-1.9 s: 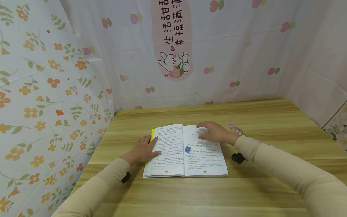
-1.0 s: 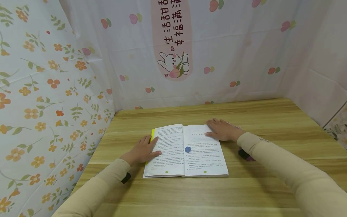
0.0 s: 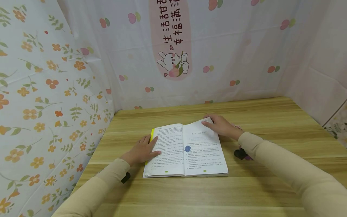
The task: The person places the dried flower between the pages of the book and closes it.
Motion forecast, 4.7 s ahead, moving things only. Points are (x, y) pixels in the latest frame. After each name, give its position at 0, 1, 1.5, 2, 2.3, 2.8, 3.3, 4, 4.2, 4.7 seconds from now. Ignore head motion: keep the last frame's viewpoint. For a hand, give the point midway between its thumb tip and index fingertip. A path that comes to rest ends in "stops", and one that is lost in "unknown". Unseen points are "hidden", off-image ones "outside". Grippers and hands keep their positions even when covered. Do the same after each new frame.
right hand: (205, 120) (194, 134) (180, 151) (175, 161) (174, 163) (172, 167) (173, 168) (179, 160) (187, 153) (219, 137)

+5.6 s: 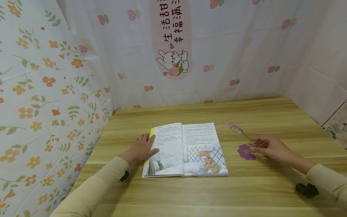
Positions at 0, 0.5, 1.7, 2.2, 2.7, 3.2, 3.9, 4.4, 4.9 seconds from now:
round purple dried flower: (247, 152) (247, 152) (247, 149) (236, 138) (216, 134) (202, 138) (193, 145) (191, 147) (190, 147)
right hand: (252, 144) (252, 148) (252, 147) (242, 137) (220, 132) (203, 134) (194, 141) stops

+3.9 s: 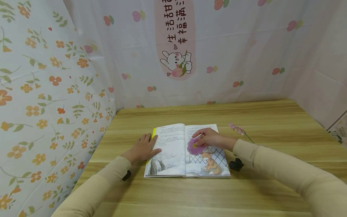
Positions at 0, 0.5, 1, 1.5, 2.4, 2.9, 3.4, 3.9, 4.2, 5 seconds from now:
right hand: (196, 142) (193, 144) (195, 142) (205, 130) (212, 128) (212, 129) (209, 124) (209, 118) (207, 119) (188, 135)

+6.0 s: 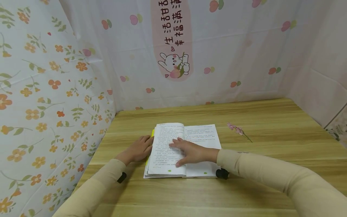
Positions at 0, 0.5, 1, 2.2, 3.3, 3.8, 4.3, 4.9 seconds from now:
left hand: (155, 141) (156, 139) (161, 143) stops
right hand: (173, 156) (171, 161) (170, 164) (191, 147) (244, 127) (241, 128) (241, 130) (237, 127)

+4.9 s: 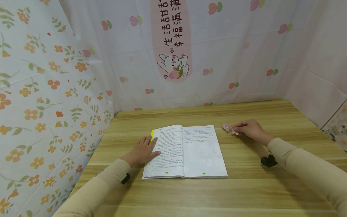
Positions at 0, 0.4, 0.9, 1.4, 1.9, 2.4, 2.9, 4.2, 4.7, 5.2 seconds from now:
pink dried flower sprig with stem: (233, 130) (222, 129) (202, 135) (192, 140) (189, 144) stops
right hand: (236, 128) (224, 126) (204, 133) (196, 140) (192, 143) (196, 141) (210, 141) (217, 153) unknown

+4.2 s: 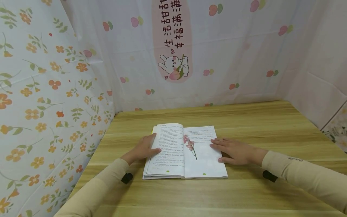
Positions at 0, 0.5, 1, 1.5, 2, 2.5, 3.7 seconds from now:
yellow-covered book: (184, 152) (184, 151) (184, 150) (189, 149) (198, 150) (202, 148) (201, 150)
left hand: (160, 141) (157, 135) (156, 129) (169, 123) (189, 119) (212, 123) (195, 156)

